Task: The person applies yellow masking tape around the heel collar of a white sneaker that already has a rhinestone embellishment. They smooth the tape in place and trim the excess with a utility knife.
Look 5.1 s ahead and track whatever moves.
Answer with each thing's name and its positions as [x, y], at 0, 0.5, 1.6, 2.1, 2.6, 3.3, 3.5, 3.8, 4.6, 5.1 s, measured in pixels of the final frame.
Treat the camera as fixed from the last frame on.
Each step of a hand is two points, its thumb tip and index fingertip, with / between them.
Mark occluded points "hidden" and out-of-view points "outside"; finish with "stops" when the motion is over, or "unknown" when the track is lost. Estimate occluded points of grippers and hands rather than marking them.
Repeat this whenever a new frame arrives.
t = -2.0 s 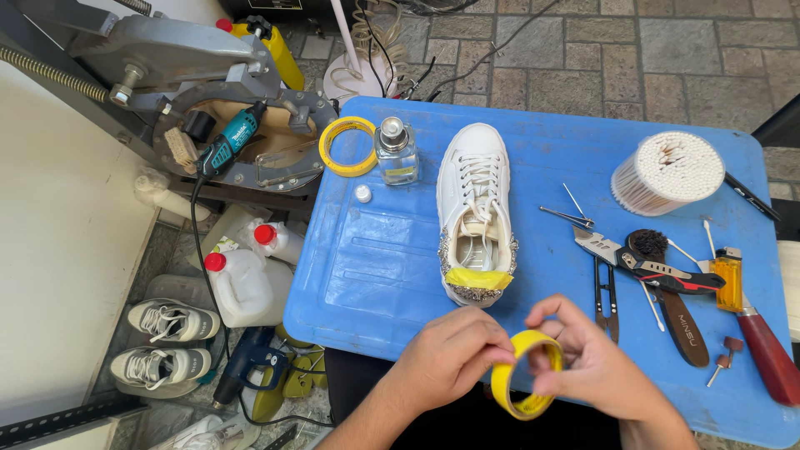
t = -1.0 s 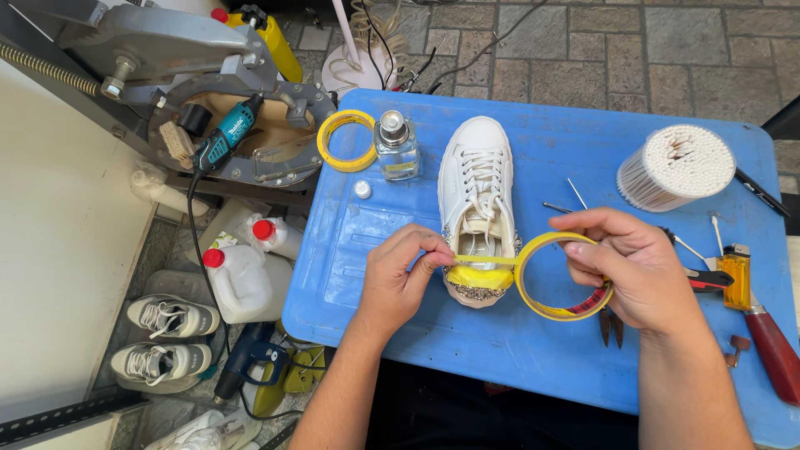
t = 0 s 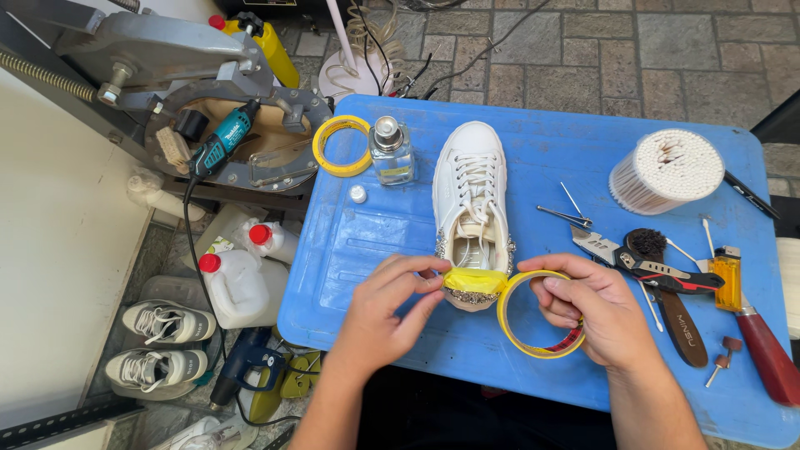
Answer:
yellow masking tape roll: [542, 314] [542, 321] [472, 349] [480, 352] [428, 333] [406, 231] [423, 226] [436, 225] [477, 216] [524, 229]
left hand: [440, 297]/[434, 286] [450, 295]/[455, 271] [444, 301]/[442, 263] [459, 324]/[447, 307] [410, 302]/[401, 300] [398, 204]/[384, 198] [417, 198]/[404, 186] [441, 198]/[430, 178] [462, 302]/[435, 270] [461, 308]/[461, 262]
right hand: [551, 282]/[526, 267] [551, 289]/[526, 276] [490, 340]/[499, 310] [522, 303]/[524, 285] [483, 307]/[468, 262] [481, 308]/[465, 269] [500, 261]/[491, 245] [461, 229]/[466, 177] [508, 213]/[512, 181] [565, 222]/[560, 192]

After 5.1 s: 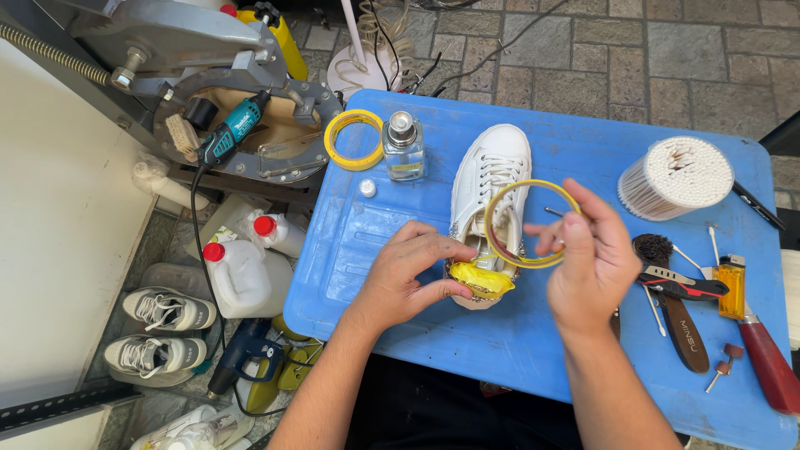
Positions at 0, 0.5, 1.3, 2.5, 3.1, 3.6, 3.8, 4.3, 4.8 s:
yellow masking tape roll: [532, 224] [570, 302] [533, 335] [560, 322] [559, 317] stops
left hand: [468, 299]/[469, 253] [473, 295]/[474, 262] [486, 303]/[520, 286] [511, 323]/[511, 309] [513, 312]/[511, 295] [512, 320]/[500, 286] [511, 317]/[499, 289] [521, 317]/[488, 288] [473, 291]/[487, 281]
right hand: [574, 217]/[570, 189] [617, 316]/[615, 274] [553, 350]/[566, 307] [572, 290]/[561, 281] [571, 297]/[558, 280] [565, 298]/[556, 283] [565, 297]/[555, 282] [561, 294]/[554, 280] [570, 301]/[566, 289]

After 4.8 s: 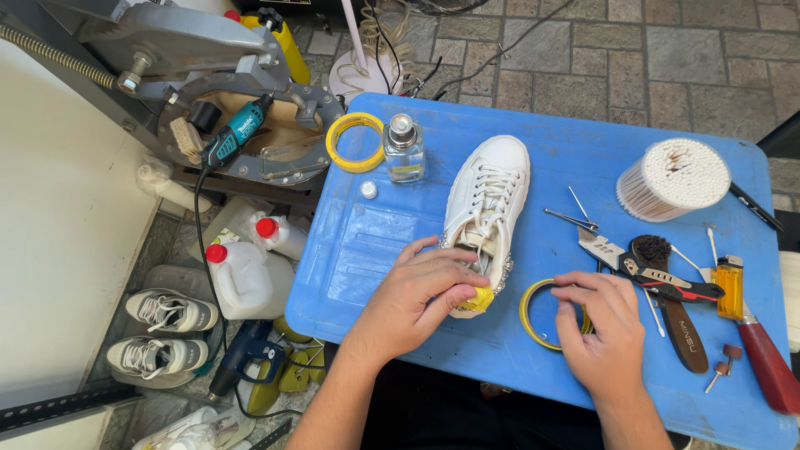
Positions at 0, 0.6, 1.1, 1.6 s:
yellow masking tape roll: [555, 314] [663, 273] [723, 233] [723, 224]
white sneaker with rhinestone heel: [485, 222] [482, 228] [478, 232] [493, 267]
left hand: [469, 293]/[482, 283] [465, 298]/[410, 228] [404, 238]/[391, 201] [413, 235]/[401, 186]
right hand: [564, 304]/[560, 291] [659, 321]/[666, 309] [719, 260]/[724, 256] [700, 254]/[722, 232]

